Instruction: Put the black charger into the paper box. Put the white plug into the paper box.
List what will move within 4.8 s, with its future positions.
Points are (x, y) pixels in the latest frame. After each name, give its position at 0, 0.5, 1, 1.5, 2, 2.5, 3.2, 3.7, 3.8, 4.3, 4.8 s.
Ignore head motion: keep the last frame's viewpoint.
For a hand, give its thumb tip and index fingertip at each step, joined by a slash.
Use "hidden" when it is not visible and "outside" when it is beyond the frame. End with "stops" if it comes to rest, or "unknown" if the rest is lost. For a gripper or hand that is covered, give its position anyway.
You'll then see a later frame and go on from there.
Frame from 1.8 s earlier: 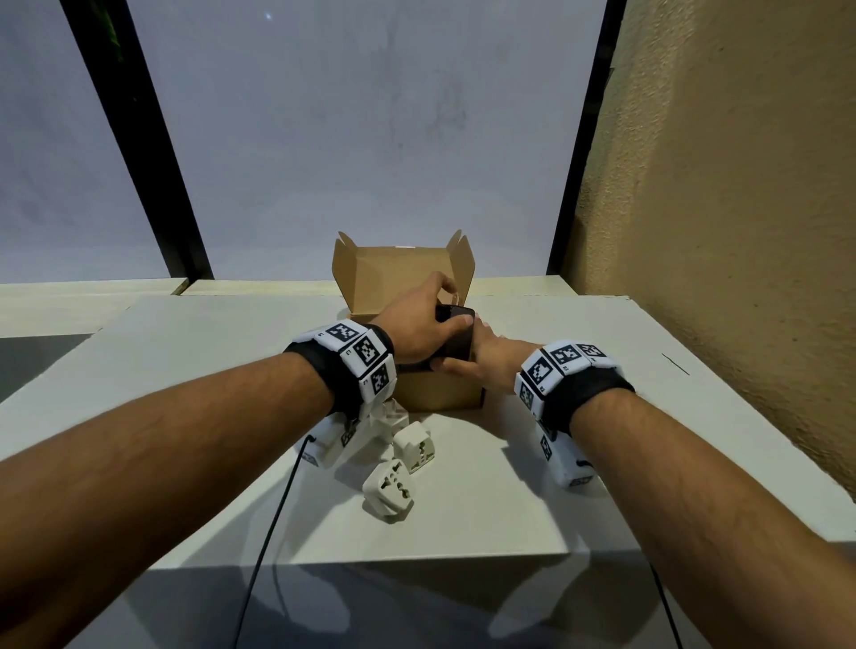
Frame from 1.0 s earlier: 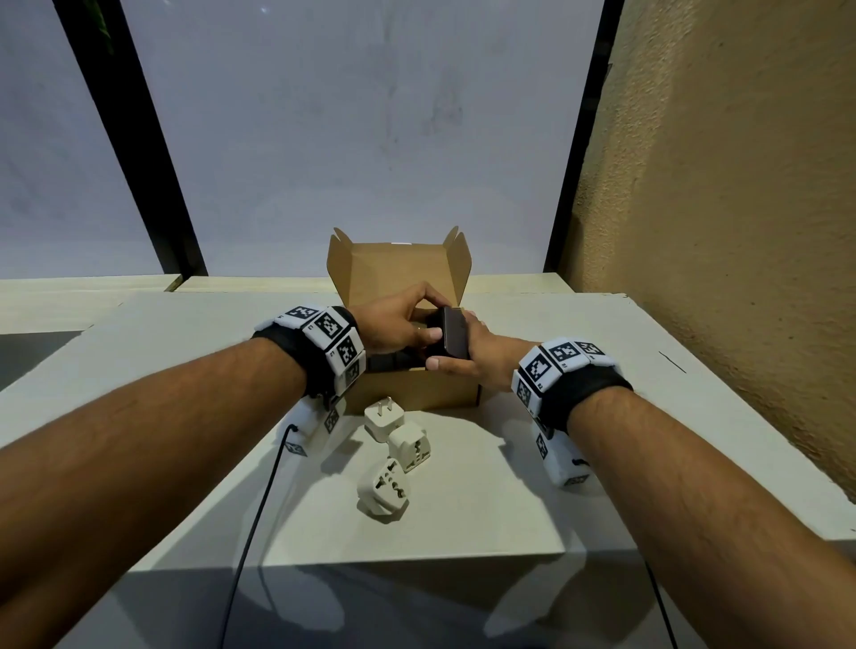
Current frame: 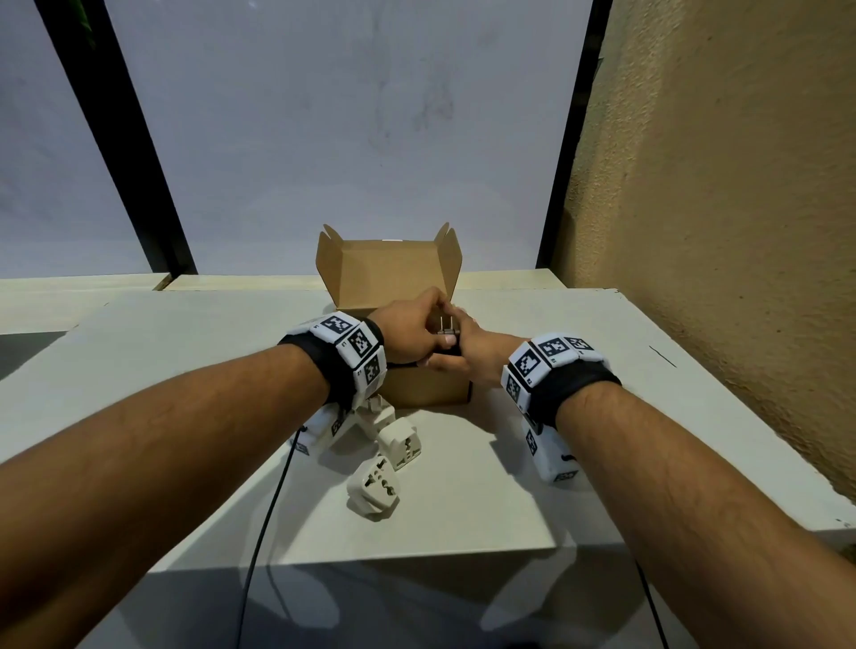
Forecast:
white plug adapter: (377, 415) (377, 415) (377, 415) (377, 415) (377, 415) (371, 419) (356, 317) (359, 314) (362, 312) (358, 329) (355, 332)
left hand: (456, 336)/(449, 313) (453, 332)/(441, 340) (418, 340)/(444, 335) (393, 362)/(429, 361) (359, 429)/(397, 401) (363, 443)/(399, 405) (349, 307)/(379, 295) (366, 305)/(377, 285) (365, 310)/(375, 288) (343, 327)/(369, 311) (345, 318)/(363, 308)

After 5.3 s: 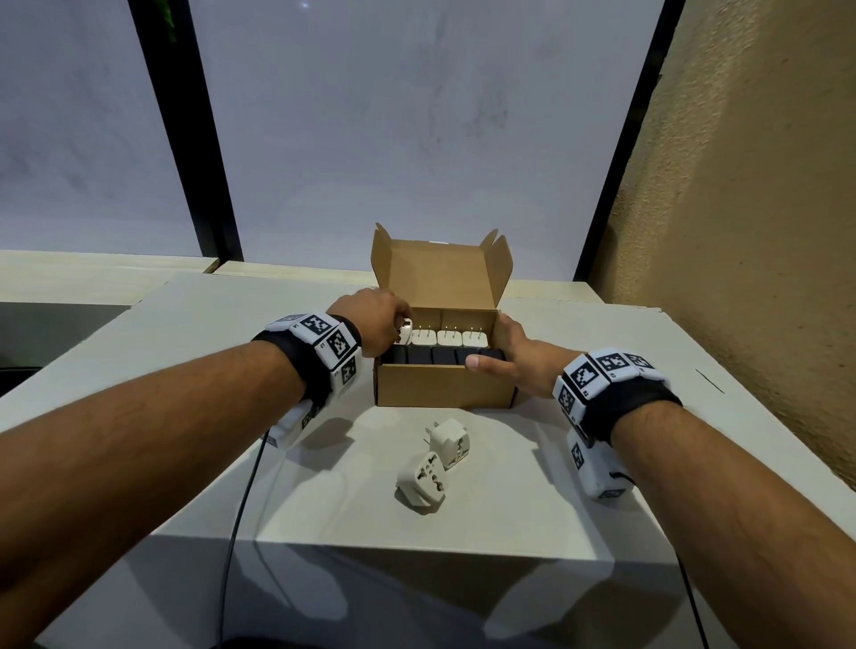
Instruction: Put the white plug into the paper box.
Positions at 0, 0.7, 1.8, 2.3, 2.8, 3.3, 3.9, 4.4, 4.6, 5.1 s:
white plug adapter: (421, 480) (421, 480) (433, 342) (430, 329) stops
white plug adapter: (448, 442) (448, 442) (448, 442) (448, 442) (448, 442) (448, 442) (448, 442) (457, 439) (454, 410) (469, 340)
left hand: (388, 325)/(412, 321) (464, 389)/(445, 376) (446, 351)/(449, 325) (420, 324)/(436, 314) (430, 331)/(432, 323) (435, 335)/(437, 318) (489, 401)/(470, 392) (463, 450)/(475, 427) (468, 426)/(483, 400) (480, 341)/(482, 327)

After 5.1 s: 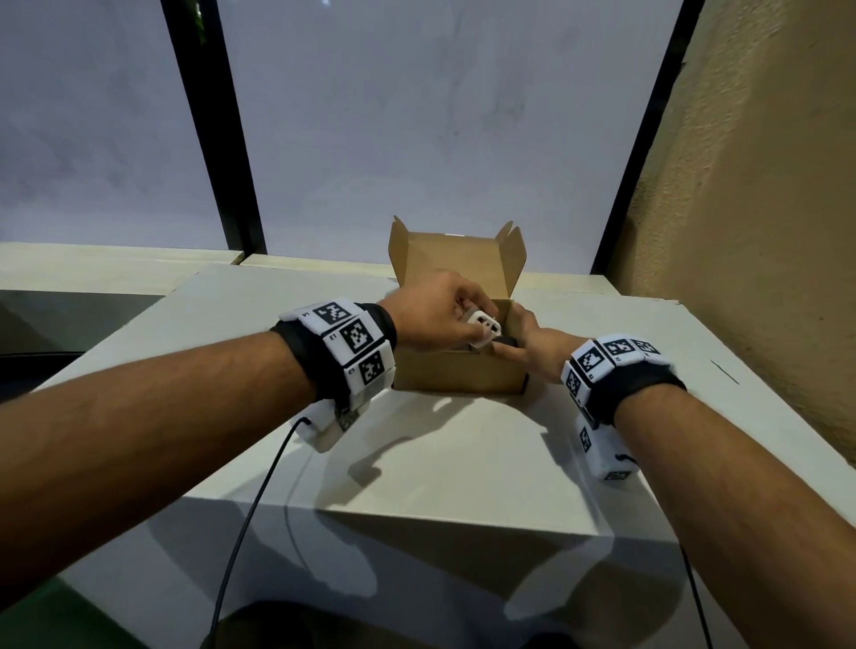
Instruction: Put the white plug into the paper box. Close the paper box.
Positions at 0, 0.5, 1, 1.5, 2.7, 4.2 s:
white plug adapter: (481, 327) (470, 300) (470, 317) stops
brown cardboard storage box: (459, 352) (459, 352) (459, 352) (459, 352) (460, 343) (466, 333)
left hand: (492, 327)/(494, 314) (473, 293)/(476, 275) (476, 305)/(477, 295) (472, 317)/(474, 303) (406, 257)/(406, 223) (356, 314)/(373, 261)
right hand: (481, 344)/(509, 308) (480, 345)/(506, 306) (475, 346)/(503, 307) (478, 346)/(505, 307) (500, 334)/(524, 301) (549, 336)/(551, 280)

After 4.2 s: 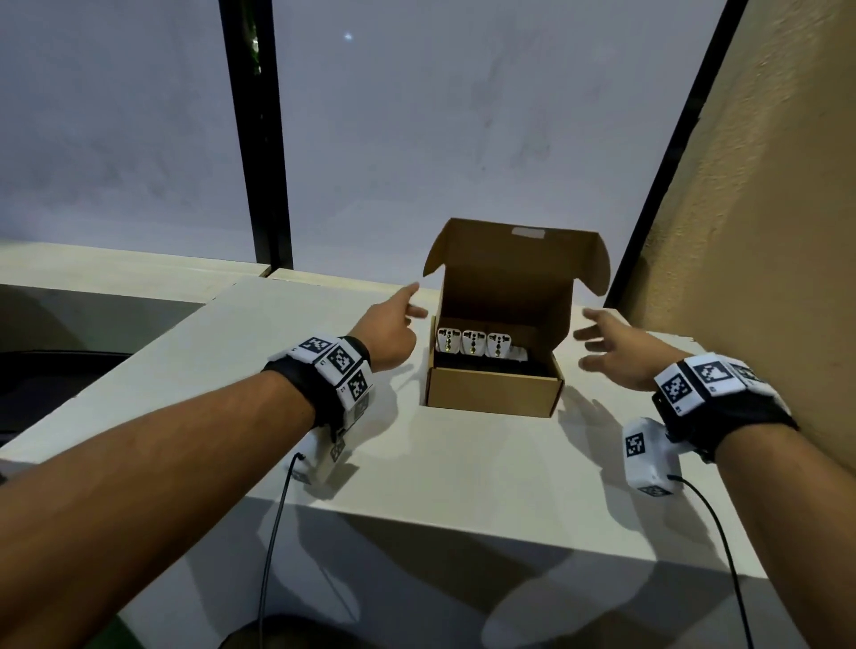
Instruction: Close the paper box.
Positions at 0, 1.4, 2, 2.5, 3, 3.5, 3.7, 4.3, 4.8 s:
brown cardboard storage box: (498, 356) (491, 377) (494, 379) (491, 376) stops
left hand: (399, 332)/(416, 283) (411, 364)/(454, 362) (430, 375)/(448, 372) (422, 384)/(430, 392) (434, 389)/(433, 346) (435, 400)/(447, 352) (439, 404)/(450, 347) (437, 402)/(445, 353) (434, 397)/(444, 355)
right hand: (579, 363)/(581, 311) (568, 367)/(542, 372) (564, 380)/(542, 384) (549, 382)/(546, 393) (547, 405)/(547, 380) (545, 426)/(546, 367) (554, 423)/(542, 357) (548, 425)/(539, 356) (546, 421)/(537, 359)

